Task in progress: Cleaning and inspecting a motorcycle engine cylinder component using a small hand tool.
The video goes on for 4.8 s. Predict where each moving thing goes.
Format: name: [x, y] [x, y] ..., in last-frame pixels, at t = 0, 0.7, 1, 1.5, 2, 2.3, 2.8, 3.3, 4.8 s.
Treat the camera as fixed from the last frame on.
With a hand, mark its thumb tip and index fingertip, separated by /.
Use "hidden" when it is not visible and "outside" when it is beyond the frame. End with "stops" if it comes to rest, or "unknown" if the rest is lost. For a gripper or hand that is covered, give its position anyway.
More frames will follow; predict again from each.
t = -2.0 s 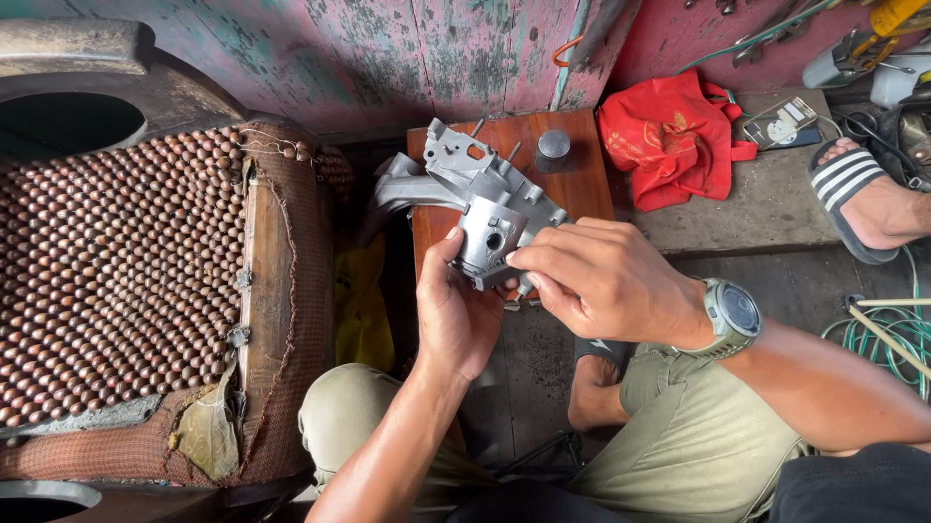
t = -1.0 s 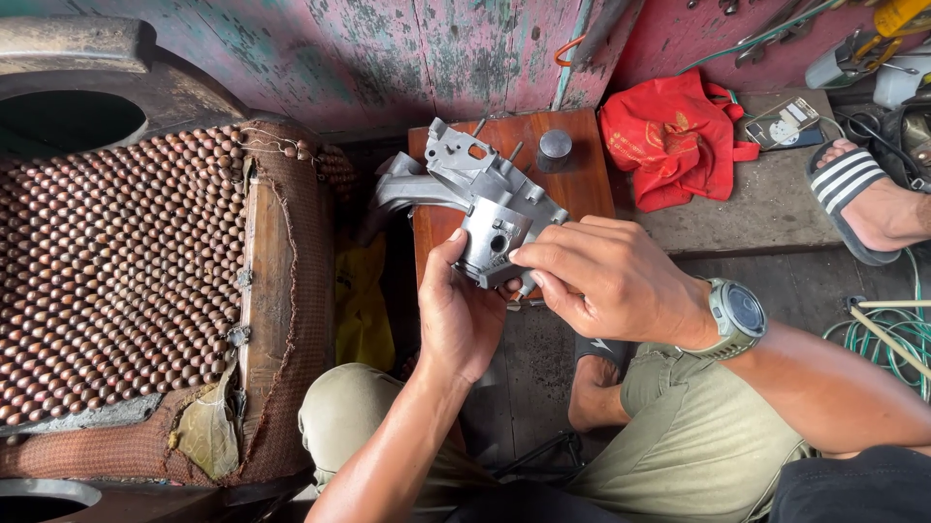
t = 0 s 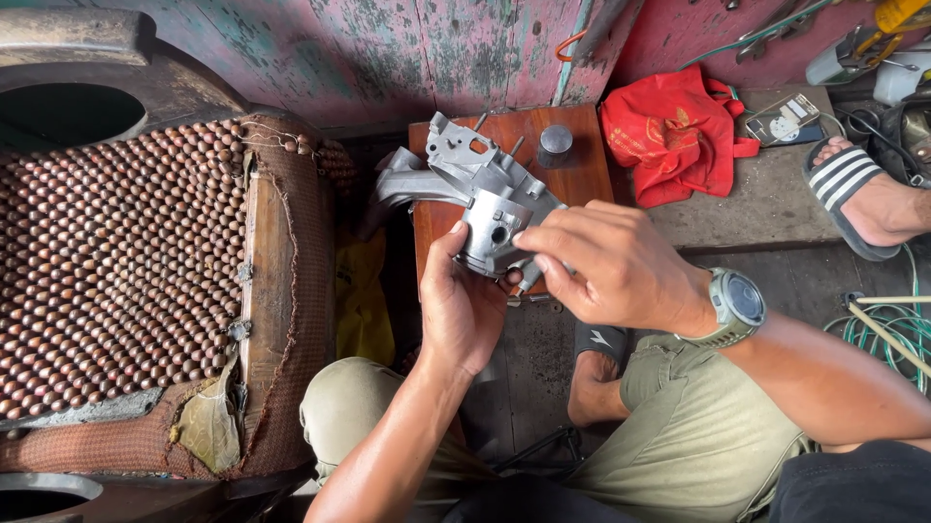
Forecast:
right hand: [540, 253]/[512, 241] [542, 250]/[516, 238] [546, 243]/[526, 233] [539, 257]/[519, 251] [542, 246]/[524, 239] [540, 252]/[520, 245] [542, 247]/[522, 243] [535, 262]/[512, 261] [537, 256]/[514, 252]

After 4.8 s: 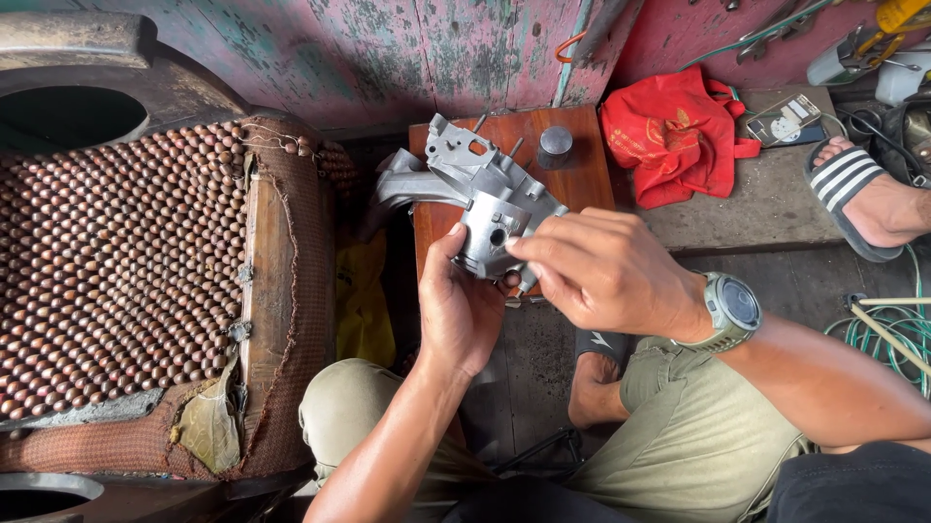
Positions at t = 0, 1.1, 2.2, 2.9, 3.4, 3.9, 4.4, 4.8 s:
right hand: [534, 257]/[512, 253] [536, 252]/[514, 242] [536, 260]/[525, 253] [531, 266]/[520, 266] [537, 256]/[528, 252] [529, 269]/[520, 266] [537, 257]/[531, 255] [534, 264]/[525, 264]

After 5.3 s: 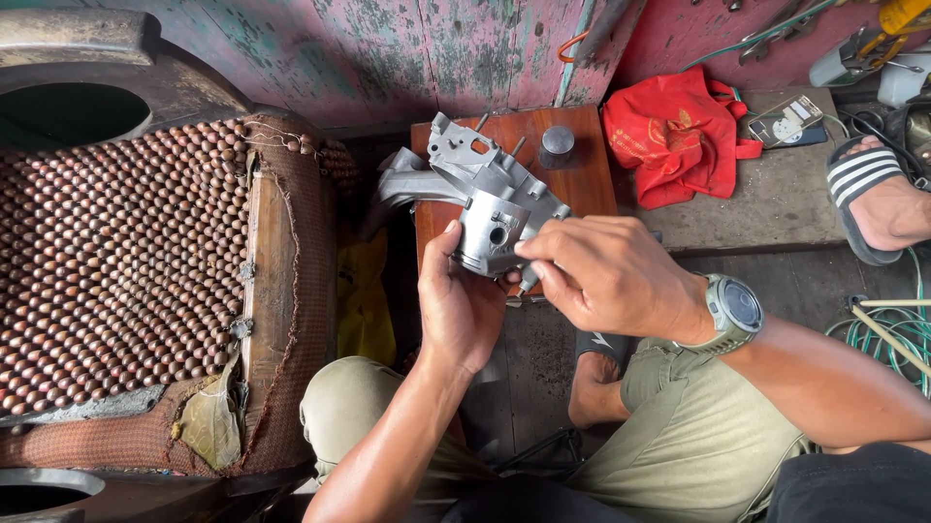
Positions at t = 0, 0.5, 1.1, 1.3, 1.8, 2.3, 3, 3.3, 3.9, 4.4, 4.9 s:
right hand: [536, 260]/[528, 259] [539, 251]/[533, 246] [540, 252]/[529, 246] [533, 268]/[522, 268] [540, 250]/[526, 239] [536, 260]/[522, 254] [539, 257]/[528, 253] [539, 256]/[530, 251] [533, 263]/[520, 260] [535, 256]/[526, 251] [528, 271]/[522, 270]

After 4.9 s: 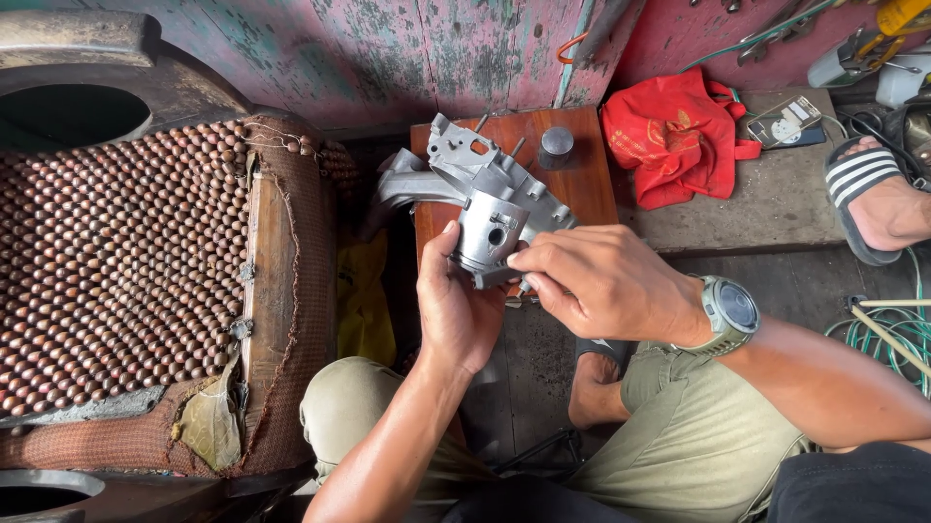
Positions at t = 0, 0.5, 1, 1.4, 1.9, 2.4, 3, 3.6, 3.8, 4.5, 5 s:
flat metal hand file: [509, 273] [522, 245] [511, 273] [511, 270] [519, 250] [523, 245] [523, 244] [521, 252] [525, 251] [525, 255] [521, 264]
left hand: [451, 226]/[492, 228] [449, 224]/[494, 222] [452, 227]/[494, 225] [452, 223]/[496, 224] [452, 220]/[496, 220] [452, 218]/[497, 219] [455, 222]/[498, 221] [460, 221]/[473, 221] stops
right hand: [528, 271]/[522, 270] [540, 250]/[528, 242] [531, 269]/[520, 269] [530, 268]/[521, 268] [537, 251]/[528, 249] [540, 250]/[533, 247] [538, 250]/[528, 246] [540, 256]/[531, 254] [542, 255]/[529, 248] [540, 259]/[527, 249] [537, 265]/[524, 257]

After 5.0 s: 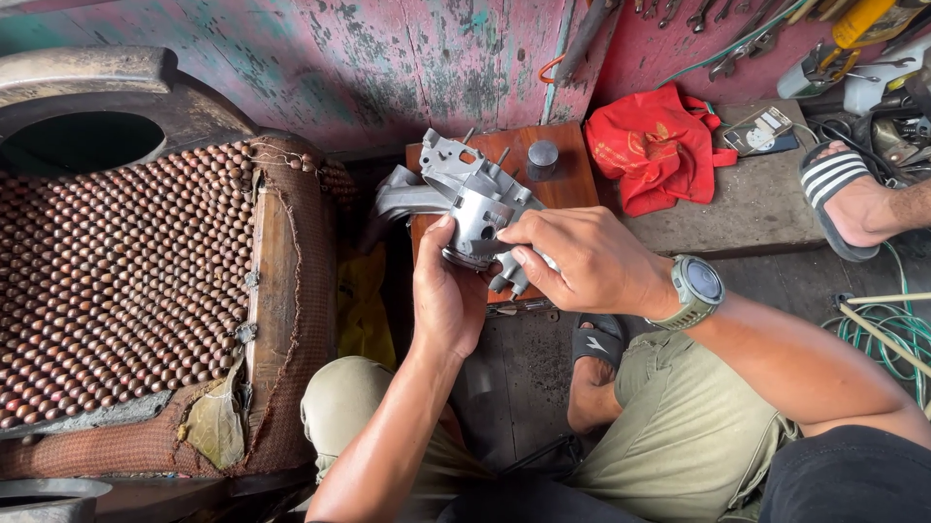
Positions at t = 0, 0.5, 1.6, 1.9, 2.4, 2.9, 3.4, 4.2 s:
silver aluminium piston: [477, 230] [475, 227] [475, 228] [469, 251] [466, 249] [472, 248] stops
flat metal hand file: [502, 247] [496, 253] [503, 249] [505, 232] [487, 264] [497, 236] [494, 254] [494, 224]
left hand: [448, 220]/[459, 222] [441, 220]/[460, 217] [446, 226]/[457, 213] [440, 252]/[449, 240] [435, 248]/[445, 240] [441, 247]/[451, 241] [441, 251]/[448, 242] [442, 240]/[454, 211]
right hand: [516, 247]/[505, 241] [513, 254]/[501, 251] [519, 250]/[505, 242] [516, 236]/[505, 226] [500, 263]/[487, 258] [511, 236]/[494, 225] [506, 254]/[487, 246] [509, 222]/[486, 210]

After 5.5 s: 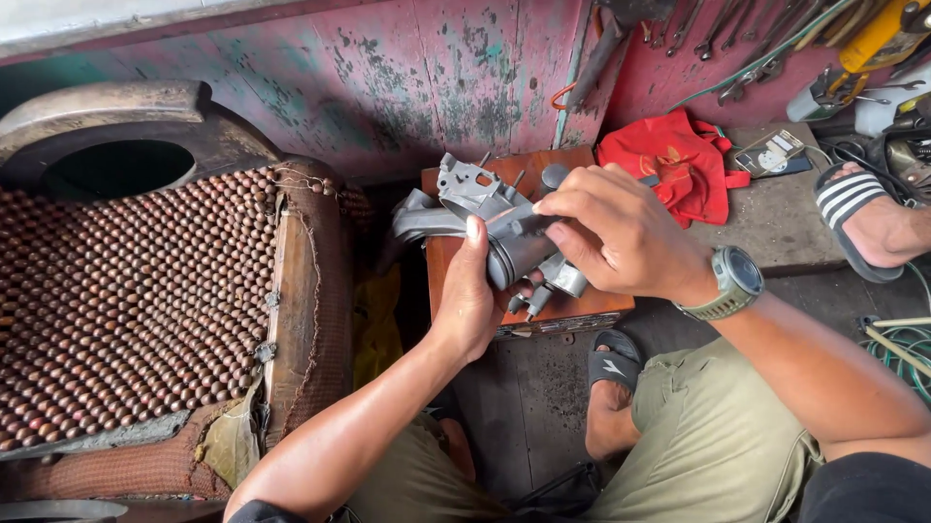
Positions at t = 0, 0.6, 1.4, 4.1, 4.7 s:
silver aluminium piston: [519, 244] [514, 236] [518, 247] [511, 234] [500, 236]
flat metal hand file: [535, 222] [541, 220] [539, 225] [638, 92] [635, 164]
left hand: [472, 218]/[524, 219] [476, 202]/[520, 198] [492, 216]/[522, 201] [483, 209]/[510, 198] [467, 211]/[502, 212]
right hand: [548, 226]/[531, 209] [549, 219]/[532, 206] [549, 228]/[533, 214] [532, 53]/[538, 56] [534, 211]/[514, 195]

